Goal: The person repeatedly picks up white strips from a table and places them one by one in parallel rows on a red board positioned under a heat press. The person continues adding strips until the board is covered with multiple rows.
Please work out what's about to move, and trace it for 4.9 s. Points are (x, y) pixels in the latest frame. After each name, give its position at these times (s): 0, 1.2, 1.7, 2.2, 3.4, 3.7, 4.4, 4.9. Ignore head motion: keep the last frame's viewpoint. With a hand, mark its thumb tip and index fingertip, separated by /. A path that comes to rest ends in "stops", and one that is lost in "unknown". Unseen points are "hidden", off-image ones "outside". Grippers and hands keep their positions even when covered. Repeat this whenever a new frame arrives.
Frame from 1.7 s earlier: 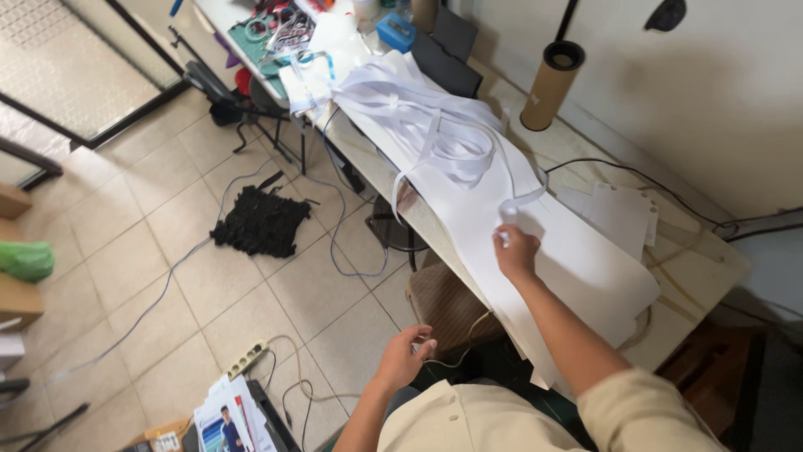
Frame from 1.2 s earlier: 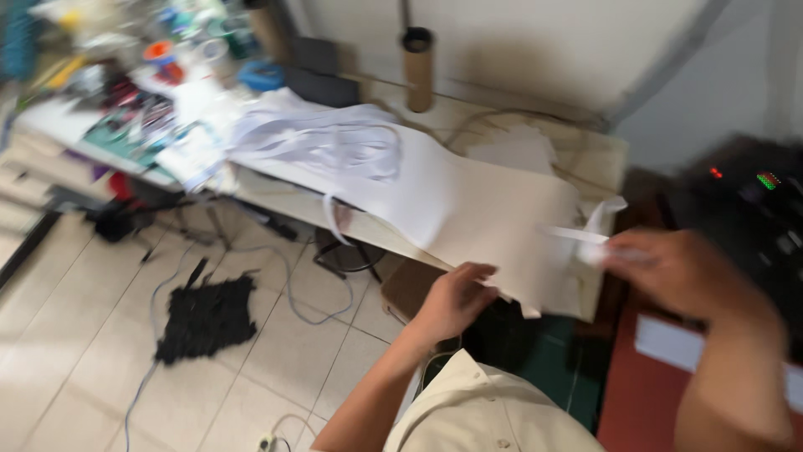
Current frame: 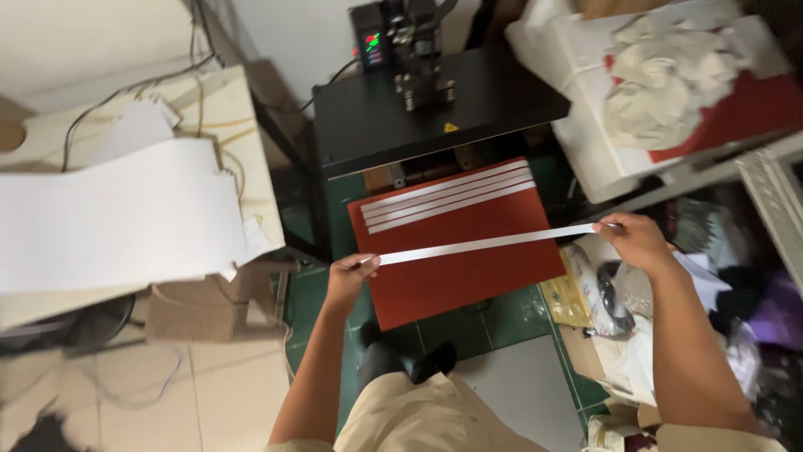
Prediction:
white fabric strip: (496, 242) (458, 225) (456, 223) (453, 217) stops
white fabric strip: hidden hidden hidden hidden hidden hidden outside (32, 291)
left hand: (378, 259)/(379, 259) (374, 240)/(367, 244) (372, 240)/(366, 245) (394, 271)/(380, 268) (241, 402)/(235, 396) (206, 398)/(203, 394) (93, 356)/(97, 354) (45, 343)/(51, 326)
right hand: (595, 228)/(602, 226) (530, 205)/(533, 208) (526, 203)/(531, 204) (520, 215)/(526, 204) (247, 356)/(244, 342) (134, 325)/(137, 315) outside (85, 317)/(89, 313)

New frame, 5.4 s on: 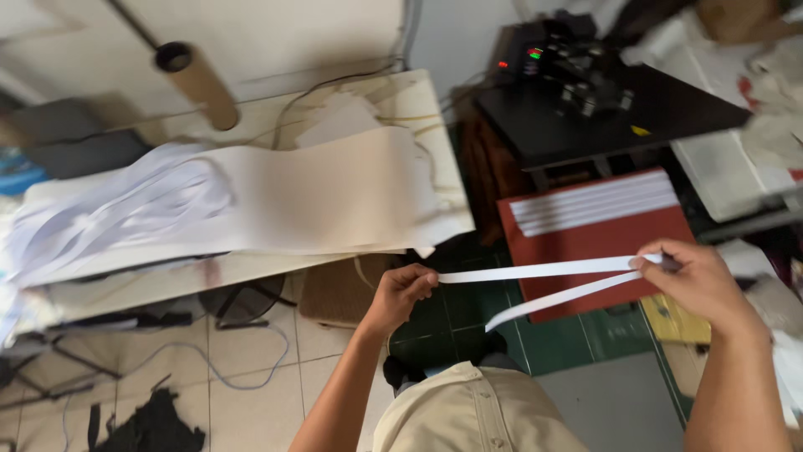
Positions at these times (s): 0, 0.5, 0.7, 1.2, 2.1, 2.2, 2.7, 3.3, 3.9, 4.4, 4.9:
white fabric strip: (558, 267) (673, 248) (665, 245) (671, 227) (618, 227) (610, 226) (603, 231) (598, 231) (600, 229) stops
left hand: (432, 277)/(436, 285) (523, 258)/(525, 263) (538, 261)/(536, 263) (556, 242)/(548, 245) (548, 248)/(549, 247) (534, 245)/(531, 245) (520, 243)/(511, 245) (518, 244)/(508, 249) (516, 244)/(508, 245) (548, 287)/(531, 283) (494, 342)/(476, 340)
right hand: (638, 266)/(639, 263) (776, 239)/(784, 238) (763, 230)/(768, 234) outside (598, 225)/(589, 226) (621, 216)/(610, 218) (667, 215)/(669, 216) (664, 217)/(667, 220) (663, 215)/(666, 214) (631, 245)/(632, 236) (524, 264)/(511, 249)

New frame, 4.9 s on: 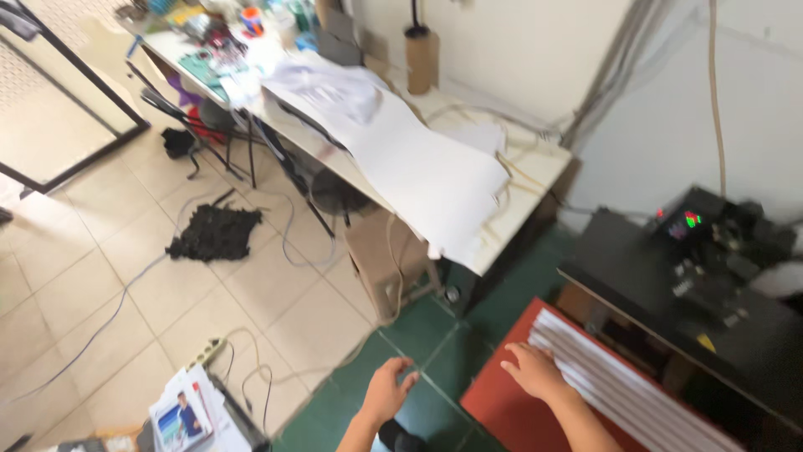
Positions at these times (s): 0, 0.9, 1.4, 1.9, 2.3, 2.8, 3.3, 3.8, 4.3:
white fabric strip: hidden hidden (351, 110) (382, 53) (439, 194) (554, 365) outside outside (643, 450)
left hand: (416, 377)/(408, 363) (343, 250)/(338, 248) (340, 229)/(336, 228) (345, 136)/(347, 128) (432, 220)/(440, 228) (475, 360)/(474, 366) (540, 409)/(541, 414) (546, 383)/(536, 387) (534, 375)/(526, 372)
right hand: (503, 362)/(507, 344) (377, 170)/(378, 162) (357, 122)/(357, 120) (416, 52)/(424, 62) (497, 239)/(503, 243) outside/(572, 451) outside outside outside

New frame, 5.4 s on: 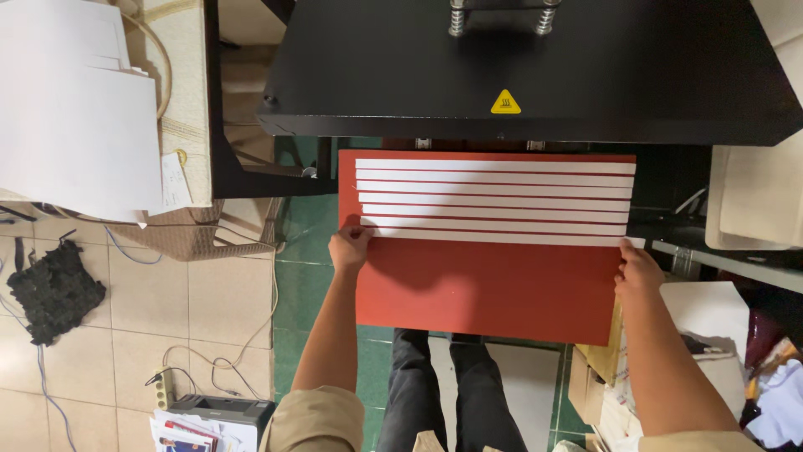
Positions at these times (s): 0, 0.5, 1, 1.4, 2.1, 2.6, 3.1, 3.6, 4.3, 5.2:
white fabric strip: (494, 236) (465, 236) stops
white fabric strip: hidden hidden hidden hidden hidden outside outside outside (251, 426) (447, 344)
left hand: (374, 222)/(364, 223) (380, 244)/(369, 232) (309, 349)/(299, 332) (183, 381)/(178, 368) outside outside outside outside (136, 348)/(164, 344) (370, 305)/(373, 304)
right hand: (622, 231)/(622, 237) (562, 245)/(591, 241) (368, 296)/(372, 274) (196, 335)/(204, 311) outside outside unknown

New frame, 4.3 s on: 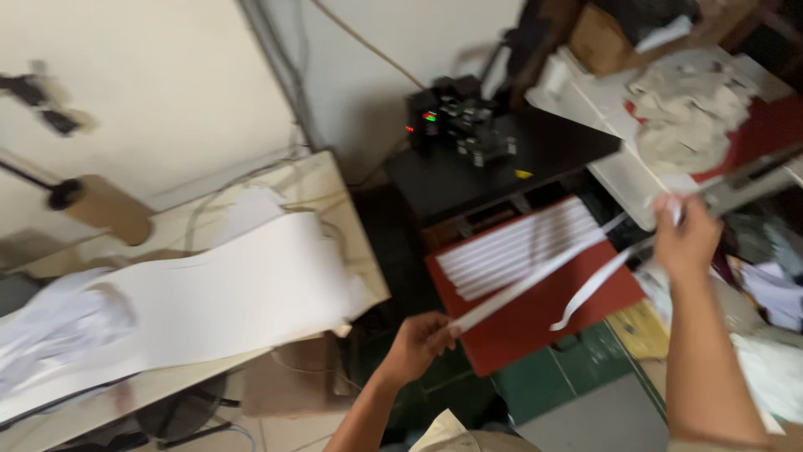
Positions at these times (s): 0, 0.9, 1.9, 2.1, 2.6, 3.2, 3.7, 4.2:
white fabric strip: (558, 261) (576, 297) (546, 274) (542, 276) (541, 278) (529, 275) stops
left hand: (455, 325)/(457, 331) (511, 326)/(510, 330) (466, 308)/(460, 314) (464, 308)/(458, 314) (463, 310)/(457, 317) (482, 314)/(460, 312) (470, 371)/(455, 367) outside
right hand: (665, 202)/(669, 207) (606, 278)/(598, 280) (615, 241)/(616, 241) (614, 244)/(614, 244) (610, 246)/(610, 246) (565, 275)/(569, 262) (502, 295)/(495, 285) (383, 407)/(373, 395)

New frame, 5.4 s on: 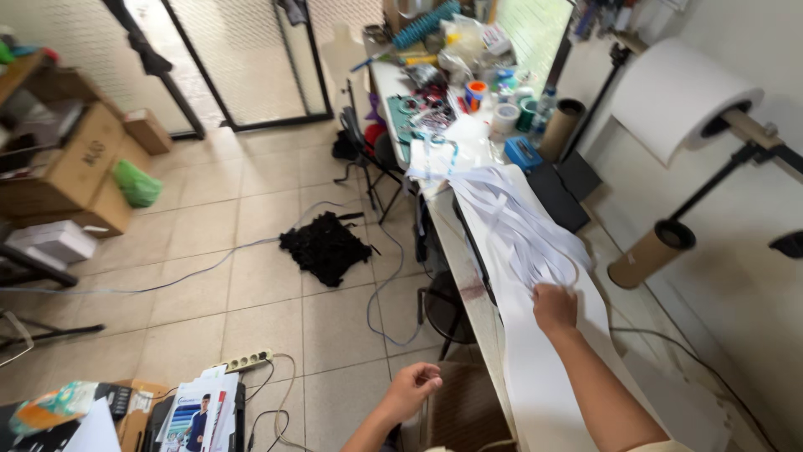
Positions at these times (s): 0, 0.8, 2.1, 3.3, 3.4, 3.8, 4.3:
white fabric strip: (542, 284) (583, 434) outside outside outside outside outside
left hand: (439, 380)/(439, 374) (540, 413)/(562, 397) outside outside outside outside outside
right hand: (534, 295)/(533, 293) outside outside outside outside outside outside

